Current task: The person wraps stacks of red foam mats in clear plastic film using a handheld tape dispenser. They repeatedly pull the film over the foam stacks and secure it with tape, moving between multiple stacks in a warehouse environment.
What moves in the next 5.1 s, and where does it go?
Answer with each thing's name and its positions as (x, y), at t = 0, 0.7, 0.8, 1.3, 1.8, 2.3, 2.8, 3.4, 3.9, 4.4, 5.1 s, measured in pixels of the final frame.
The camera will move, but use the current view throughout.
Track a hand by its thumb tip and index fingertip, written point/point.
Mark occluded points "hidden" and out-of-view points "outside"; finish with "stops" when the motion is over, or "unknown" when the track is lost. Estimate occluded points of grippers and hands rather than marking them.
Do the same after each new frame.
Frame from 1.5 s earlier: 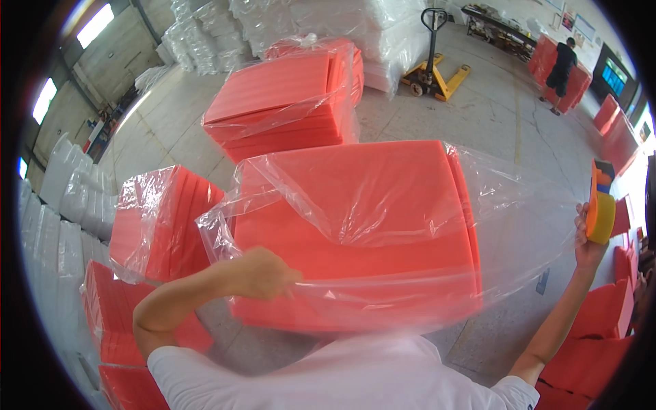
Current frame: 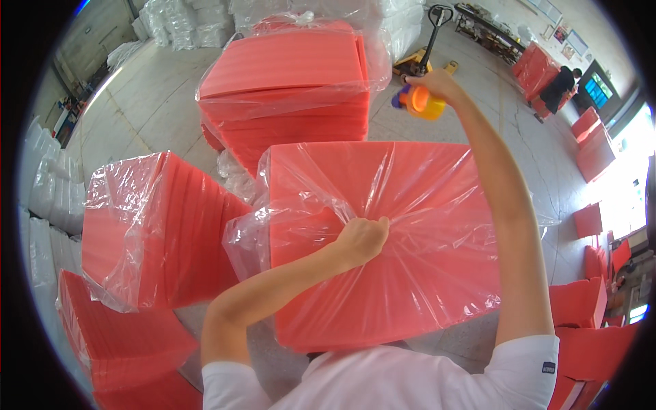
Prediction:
blue and orange tape dispenser: (420, 100) (449, 356) (435, 386) (428, 375) (391, 248) (336, 184) (486, 146) (206, 224) (498, 222) (501, 177) (497, 185)
red foam stack in clear plastic: (384, 241) (393, 256) (397, 257) (404, 259) (391, 241) (388, 249) (395, 243) (372, 265) (394, 267) (466, 232) (490, 249)
left hand: (378, 234)/(377, 232) (371, 218)/(358, 221) (371, 213)/(360, 215) (419, 324)/(432, 291) (221, 237)/(235, 237) (202, 221)/(204, 213) (365, 237)/(361, 221) (344, 279)/(311, 263) (339, 273)/(313, 257) (528, 240)/(536, 199) (531, 201)/(531, 203)
right hand: (415, 92)/(420, 88) (430, 380)/(467, 340) (421, 407)/(451, 377) (440, 377)/(441, 356) (409, 260)/(387, 256) (366, 187)/(336, 193) (503, 146)/(483, 135) (200, 237)/(195, 213) (512, 224)/(483, 201) (508, 193)/(486, 169) (508, 199)/(481, 170)

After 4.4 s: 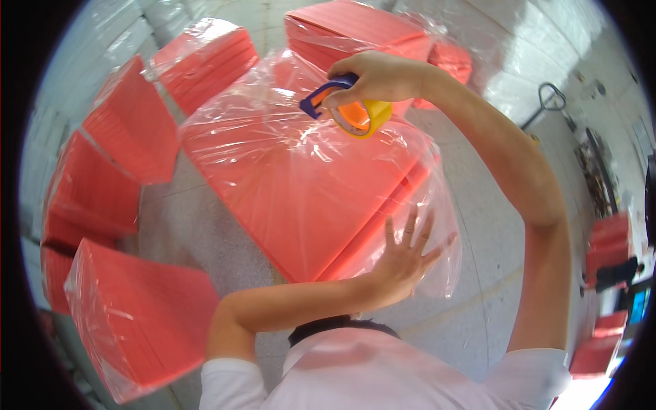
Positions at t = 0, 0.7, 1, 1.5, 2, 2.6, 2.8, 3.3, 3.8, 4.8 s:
blue and orange tape dispenser: (346, 105) (329, 104) (333, 127) (419, 274) (429, 247) (361, 99) (363, 105) (211, 252) (273, 254) (355, 269)
red foam stack in clear plastic: (313, 169) (295, 178) (298, 166) (307, 170) (300, 173) (277, 154) (274, 147) (278, 157) (281, 161) (289, 162)
left hand: (410, 286)/(447, 233) (418, 206)/(419, 211) (310, 157)/(310, 163) (301, 159)/(291, 152) (377, 186)/(358, 139) (278, 218)/(297, 179) (293, 205)/(309, 173) (300, 178)/(313, 148) (338, 209)/(354, 172) (197, 108)/(204, 118)
right hand: (326, 110)/(337, 92) (314, 108)/(322, 84) (323, 132)/(324, 103) (428, 293)/(422, 266) (430, 245)/(430, 230) (364, 84)/(389, 83) (357, 86)/(379, 95) (203, 254)/(231, 251) (269, 230)/(280, 262) (355, 288)/(366, 275)

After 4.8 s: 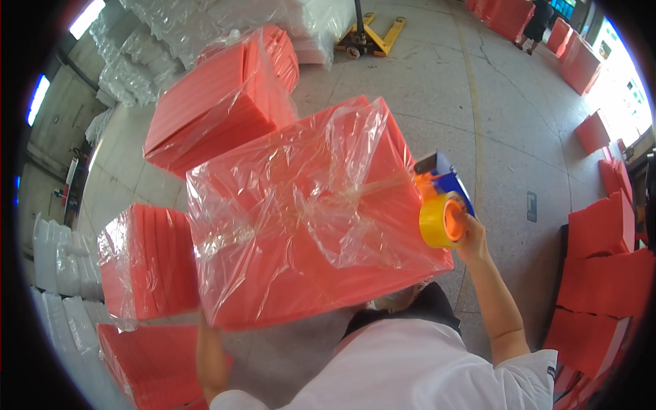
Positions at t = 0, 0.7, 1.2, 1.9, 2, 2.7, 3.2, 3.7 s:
blue and orange tape dispenser: (443, 203) (556, 209) (532, 201) (503, 141) (514, 132) (491, 109) (489, 105) hidden
red foam stack in clear plastic: (313, 215) (475, 139) (479, 140) (487, 132) (489, 134) (484, 132) (464, 143) (452, 163)
left hand: (192, 284)/(203, 283) (450, 155)/(439, 137) (437, 171)/(425, 163) (458, 118)/(445, 108) (466, 113)/(454, 102) (475, 125)/(467, 113) (433, 113)/(420, 107) (414, 130)/(398, 118)
right hand: (461, 209)/(451, 198) (558, 214)/(555, 207) (535, 206)/(532, 202) (510, 142)/(507, 134) (519, 133)/(518, 126) (495, 115)/(496, 108) (491, 106)/(491, 110) (474, 131)/(472, 131)

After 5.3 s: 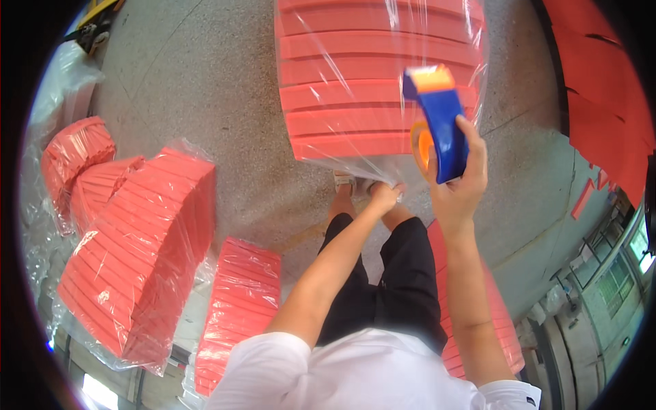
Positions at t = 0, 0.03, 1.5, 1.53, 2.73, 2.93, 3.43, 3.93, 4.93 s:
blue and orange tape dispenser: (436, 123) (439, 118) hidden hidden hidden hidden (542, 25) hidden hidden
red foam stack in clear plastic: (379, 77) (380, 82) (481, 173) (486, 113) hidden hidden hidden hidden hidden

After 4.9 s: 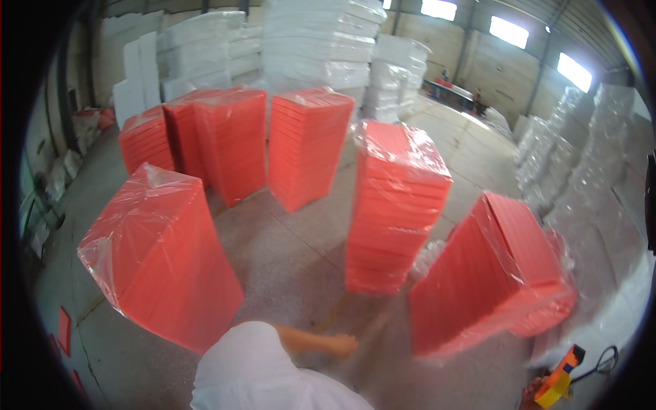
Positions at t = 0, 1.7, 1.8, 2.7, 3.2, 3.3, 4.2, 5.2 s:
blue and orange tape dispenser: (559, 377) (444, 188) (442, 173) (380, 276) (334, 278) (328, 267) (390, 307) (430, 188)
red foam stack in clear plastic: (395, 205) (395, 156) (394, 143) (370, 150) (365, 178) (363, 177) (368, 178) (363, 184)
left hand: (348, 358)/(349, 347) (379, 143)/(374, 143) (379, 117)/(378, 119) (360, 109)/(358, 110) (364, 179)/(371, 180) (364, 180)/(367, 181) (369, 170)/(371, 171) (375, 188)/(373, 189)
right hand: (555, 376)/(548, 365) (442, 186)/(443, 191) (439, 173)/(440, 177) (382, 274)/(387, 275) (346, 276)/(348, 281) (340, 264)/(339, 271) (382, 308)/(389, 300) (433, 178)/(436, 189)

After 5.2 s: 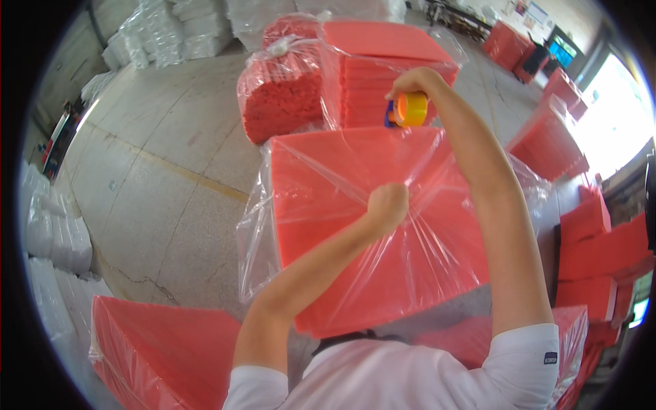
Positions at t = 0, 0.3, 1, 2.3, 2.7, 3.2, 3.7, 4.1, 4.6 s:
blue and orange tape dispenser: (407, 110) (450, 227) (450, 333) (437, 101) (230, 195) (346, 172) (512, 140) (505, 135) (516, 135)
red foam stack in clear plastic: (379, 225) (382, 228) (415, 234) (399, 211) (382, 231) (411, 227) (482, 190) (446, 191) (451, 202)
left hand: (404, 197)/(399, 202) (390, 184)/(378, 184) (416, 286)/(428, 255) (358, 210)/(353, 206) (388, 253)/(352, 237) (366, 261)/(338, 251) (503, 208)/(487, 180) (493, 203)/(489, 179) (455, 184)/(453, 187)
right hand: (385, 100)/(400, 102) (441, 251)/(468, 213) (464, 336)/(461, 320) (452, 96)/(432, 90) (214, 211)/(212, 187) (346, 182)/(322, 168) (518, 147)/(502, 132) (513, 143)/(494, 128) (522, 138)/(508, 121)

